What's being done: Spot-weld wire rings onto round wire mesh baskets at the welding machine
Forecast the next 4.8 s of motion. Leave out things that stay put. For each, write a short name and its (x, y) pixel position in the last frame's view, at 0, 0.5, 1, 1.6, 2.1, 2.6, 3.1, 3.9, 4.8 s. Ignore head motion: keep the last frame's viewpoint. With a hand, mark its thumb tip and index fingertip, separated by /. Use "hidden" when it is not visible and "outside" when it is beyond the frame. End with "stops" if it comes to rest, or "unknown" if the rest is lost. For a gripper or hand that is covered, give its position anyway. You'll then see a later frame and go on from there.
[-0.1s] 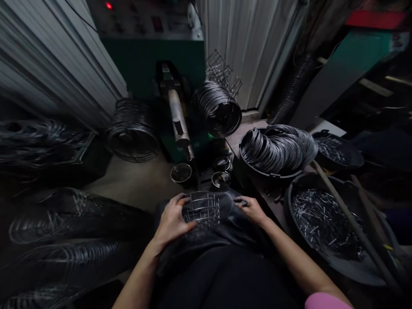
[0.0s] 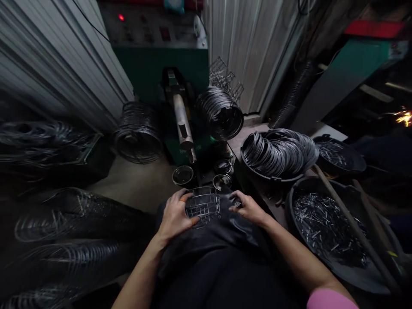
round wire mesh basket: (203, 207) (205, 194) (204, 197) (203, 190) (197, 182) (193, 179) (195, 170) (193, 181) (197, 222)
bunch of short metal pieces: (236, 203) (215, 197) (213, 203) (210, 197) (204, 186) (200, 176) (207, 169) (208, 179) (214, 196)
left hand: (197, 215)/(192, 195) (201, 206)/(198, 187) (199, 205)/(196, 185) (197, 196)/(193, 178) (191, 186)/(188, 169) (192, 176)/(188, 163) (194, 171)/(186, 158) (191, 176)/(184, 165) (200, 198)/(199, 199)
right hand: (231, 209)/(229, 201) (210, 199)/(212, 197) (207, 207)/(202, 202) (206, 197)/(201, 196) (201, 187)/(196, 184) (200, 177)/(194, 176) (202, 168)/(199, 167) (203, 179)/(200, 176) (208, 197)/(208, 199)

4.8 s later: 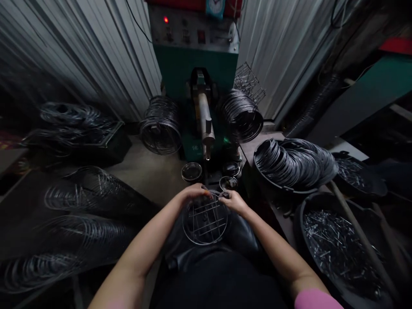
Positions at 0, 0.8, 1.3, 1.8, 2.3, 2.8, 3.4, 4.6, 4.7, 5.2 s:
bunch of short metal pieces: (225, 196) (231, 210) (229, 209) (234, 209) stops
left hand: (211, 195)/(210, 196) (188, 197)/(184, 197) (186, 214)/(184, 207) (192, 215)/(192, 205) (193, 217)/(193, 208) (192, 217)/(193, 208) (192, 215)/(189, 206) (192, 214)/(189, 206) (192, 214)/(189, 206) (192, 218)/(191, 207)
right hand: (219, 196)/(218, 198) (222, 209)/(222, 206) (224, 207)/(221, 200) (229, 207)/(224, 199) (229, 209)/(226, 202) (228, 207)/(225, 202) (228, 204)/(227, 206) (228, 201)/(226, 200) (228, 202)/(225, 199) (228, 206)/(225, 201)

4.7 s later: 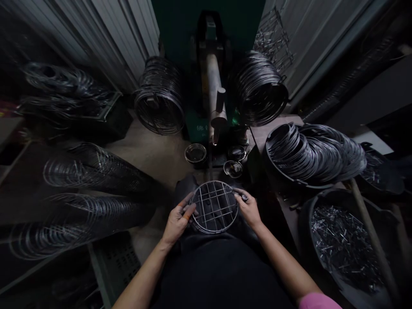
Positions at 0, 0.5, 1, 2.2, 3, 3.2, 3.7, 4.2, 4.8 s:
bunch of short metal pieces: (244, 197) (244, 201) (244, 201) (242, 196) (240, 192) (242, 194) (255, 234) (242, 223) (241, 220)
left hand: (196, 205)/(193, 194) (196, 208)/(194, 195) (195, 208)/(194, 195) (196, 204)/(194, 197) (213, 190)/(215, 188) (217, 192)/(216, 188) (209, 225)/(212, 189) (206, 217)/(212, 192) (212, 220)/(212, 192)
right hand: (235, 194)/(232, 190) (235, 197)/(232, 192) (235, 197)/(231, 191) (233, 194)/(230, 190) (233, 195)/(230, 191) (235, 197)/(232, 193) (242, 231)/(236, 223) (235, 221)/(232, 216) (234, 219)/(233, 215)

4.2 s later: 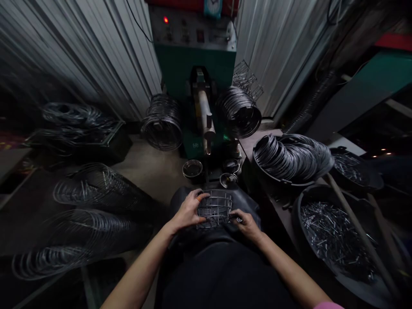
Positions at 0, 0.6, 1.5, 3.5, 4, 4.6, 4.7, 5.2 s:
bunch of short metal pieces: (238, 220) (237, 218) hidden hidden (256, 223) hidden hidden hidden
long-nose pliers: hidden hidden hidden (284, 192) (253, 212) (248, 217) (236, 217) (236, 215)
right hand: (231, 219)/(228, 215) (231, 217)/(229, 215) (219, 210)/(222, 210) (276, 190)/(291, 195) (251, 227)/(253, 210) (253, 229)/(246, 209) (252, 231)/(242, 209) (253, 225)/(241, 207)

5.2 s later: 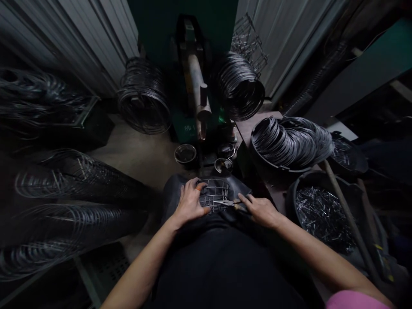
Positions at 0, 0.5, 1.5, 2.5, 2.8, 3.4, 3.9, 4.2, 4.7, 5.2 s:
round wire mesh basket: (213, 196) (213, 196) (213, 198) (210, 195) (209, 195) (212, 195) (212, 195) (213, 197) (209, 174) (209, 163)
long-nose pliers: (233, 204) (238, 207) (233, 203) (237, 206) (238, 207) (239, 202) (242, 200) (253, 198) (266, 194) (276, 191)
left hand: (206, 207)/(206, 186) (206, 207)/(206, 186) (207, 207)/(207, 186) (207, 206)/(209, 205) (207, 205)/(212, 207) (209, 206)/(203, 179) (207, 205)/(205, 178) (207, 201)/(205, 177) (206, 178)/(200, 154) (207, 166)/(200, 143)

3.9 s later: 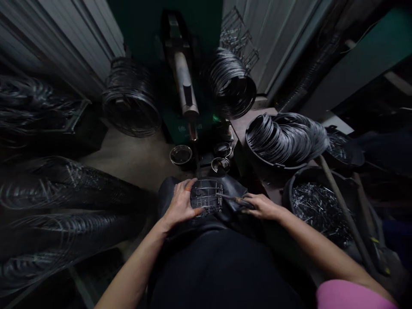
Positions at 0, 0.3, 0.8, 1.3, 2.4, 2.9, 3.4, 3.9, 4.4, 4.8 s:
round wire mesh basket: (205, 197) (207, 198) (202, 175) (201, 163) (193, 149) (194, 148) (192, 151) (191, 154) (194, 170) (195, 167)
bunch of short metal pieces: hidden hidden hidden (235, 172) (211, 146) (208, 143) (240, 174) (245, 177) (249, 179) (245, 182)
long-nose pliers: (237, 200) (247, 197) (261, 192) (272, 188) stops
left hand: (201, 207)/(197, 179) (201, 203)/(198, 178) (198, 179)/(191, 154) (199, 166)/(191, 144) (192, 146)/(183, 127) unknown

